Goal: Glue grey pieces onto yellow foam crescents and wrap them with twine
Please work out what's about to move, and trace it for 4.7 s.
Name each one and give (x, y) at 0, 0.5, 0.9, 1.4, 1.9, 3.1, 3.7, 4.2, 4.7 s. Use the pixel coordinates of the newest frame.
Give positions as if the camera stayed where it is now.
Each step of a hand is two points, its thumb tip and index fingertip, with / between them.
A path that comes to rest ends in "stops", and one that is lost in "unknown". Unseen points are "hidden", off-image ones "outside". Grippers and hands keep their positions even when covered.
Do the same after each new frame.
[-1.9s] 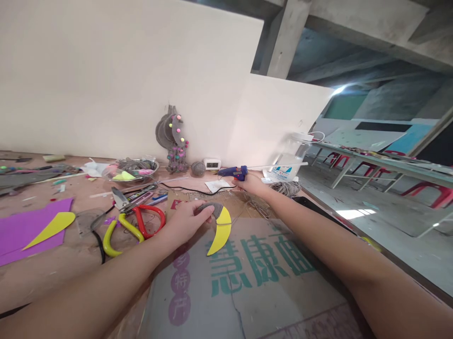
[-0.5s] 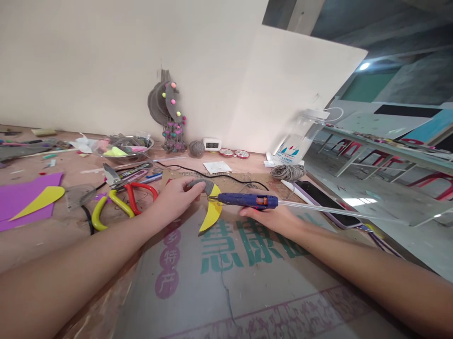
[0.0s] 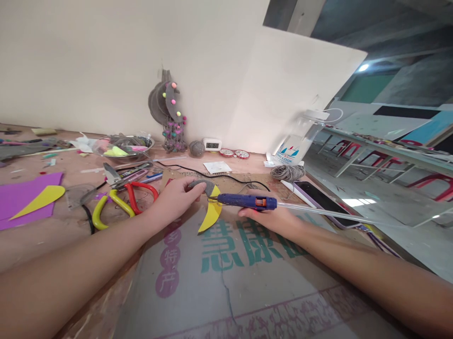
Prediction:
blue hot glue gun: (249, 202) (249, 202) (249, 202) (249, 201) (251, 199) (253, 194) (253, 192) (254, 190) (270, 157)
right hand: (237, 211)/(247, 210) (238, 211)/(245, 210) (238, 212)/(244, 210) (238, 211)/(244, 209) (239, 208)/(244, 205) (242, 202)/(246, 202) (242, 200)/(247, 200) (243, 199)/(248, 200) (261, 163)/(252, 171)

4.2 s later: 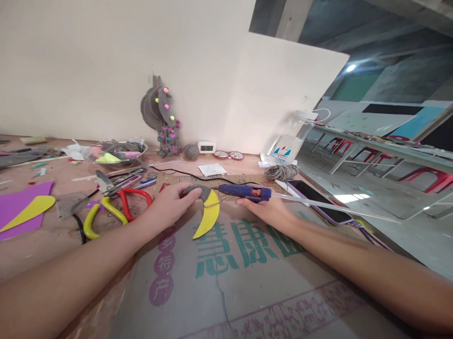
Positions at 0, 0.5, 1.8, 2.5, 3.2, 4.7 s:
blue hot glue gun: (246, 191) (260, 159) (230, 158) stops
loose strand of grey twine: hidden (248, 191) hidden (232, 194) (227, 189) (225, 191)
right hand: (236, 200)/(242, 201) (252, 165)/(245, 173) (225, 202)/(218, 191) (231, 192)/(235, 195) (227, 188)/(229, 191) (224, 190)/(216, 191)

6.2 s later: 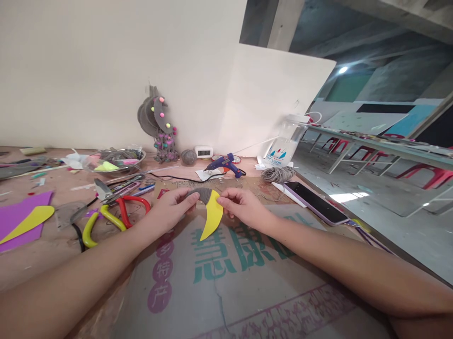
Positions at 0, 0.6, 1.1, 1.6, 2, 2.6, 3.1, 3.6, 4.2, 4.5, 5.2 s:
blue hot glue gun: (226, 163) (226, 163) (226, 163) (226, 163) (226, 163) (226, 163) (226, 163) (226, 163) (224, 165) (234, 159) (244, 190)
yellow foam crescent partly wrapped in grey twine: (214, 207) (214, 209) (215, 207) (222, 189) (214, 203) (211, 216) (209, 213) (209, 214) (210, 214) (210, 214) (204, 207)
loose strand of grey twine: hidden hidden hidden hidden hidden (216, 198) (216, 199) (249, 197) (249, 197) (249, 197) hidden
left hand: (200, 194)/(195, 206) (193, 188)/(193, 194) (182, 181)/(184, 192) (189, 184)/(188, 199) (201, 195)/(201, 198) (201, 197)/(200, 201) (200, 195)/(197, 200) (199, 195)/(198, 199) (199, 195)/(198, 201) (198, 195)/(197, 201) (193, 189)/(193, 193)
right hand: (218, 198)/(222, 207) (217, 200)/(220, 210) (218, 197)/(222, 207) (228, 183)/(230, 192) (219, 197)/(223, 206) (218, 201)/(213, 197) (218, 199)/(218, 201) (240, 172)/(238, 160) (228, 173)/(230, 171) (231, 168)/(233, 168) (237, 196)/(240, 202)

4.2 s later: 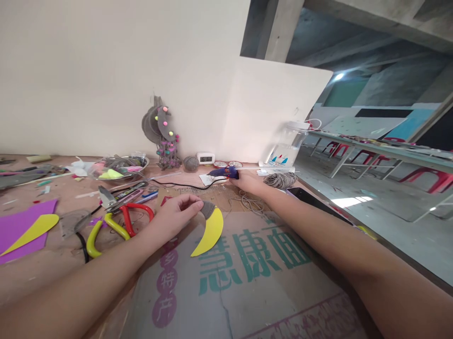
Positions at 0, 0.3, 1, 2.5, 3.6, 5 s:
blue hot glue gun: (226, 172) (237, 166) (248, 198) (244, 202) (245, 197) (230, 169)
yellow foam crescent partly wrapped in grey twine: (214, 222) (214, 222) (208, 215) stops
left hand: (203, 203)/(201, 209) (202, 203)/(201, 209) (197, 197)/(196, 201) stops
right hand: (231, 180)/(232, 177) (233, 175)/(236, 175) (241, 204)/(244, 210) (235, 209)/(240, 210) (238, 203)/(239, 205) (238, 179)/(240, 175)

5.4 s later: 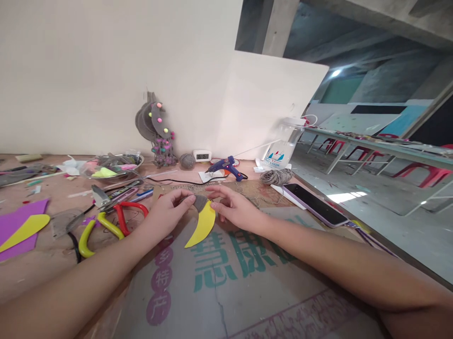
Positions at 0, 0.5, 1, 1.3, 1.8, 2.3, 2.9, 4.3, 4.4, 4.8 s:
yellow foam crescent partly wrapped in grey twine: (206, 216) (206, 217) (207, 221) (208, 222) (208, 220) (209, 203) (209, 198) (197, 181) (198, 180) (202, 183)
loose strand of grey twine: (234, 200) (213, 201) (214, 200) (214, 200) (214, 195) hidden hidden (285, 175) (285, 177) (265, 167)
left hand: (196, 196)/(196, 200) (196, 198)/(196, 202) (198, 201)/(199, 205) (199, 203)/(200, 207) (200, 201)/(199, 207) (194, 192)/(193, 188) (192, 192)/(186, 207) (186, 185)/(183, 192) stops
right hand: (212, 204)/(205, 190) (215, 201)/(214, 201) (215, 200)/(214, 202) (215, 200)/(214, 201) (217, 197)/(209, 195) (214, 200)/(216, 203) (216, 211)/(217, 207) (282, 185)/(294, 185) (284, 187)/(295, 188) (268, 167)/(263, 170)

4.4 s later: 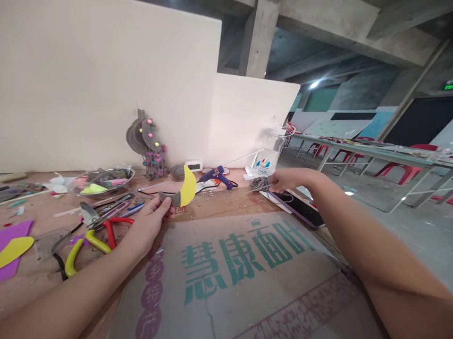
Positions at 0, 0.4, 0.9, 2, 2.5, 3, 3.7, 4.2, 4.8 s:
blue hot glue gun: (215, 175) (215, 175) (215, 175) (230, 173) (219, 198) (217, 205) stops
yellow foam crescent partly wrapped in grey twine: (187, 191) (191, 194) (196, 197) (193, 199) (187, 199) stops
loose strand of grey twine: (270, 184) (250, 176) (233, 232) stops
right hand: (269, 192)/(279, 193) (252, 175)/(249, 177) (225, 188)/(225, 171) (222, 183)/(226, 187) (210, 206)/(213, 206) (207, 214)/(208, 206) (206, 216)/(211, 211) stops

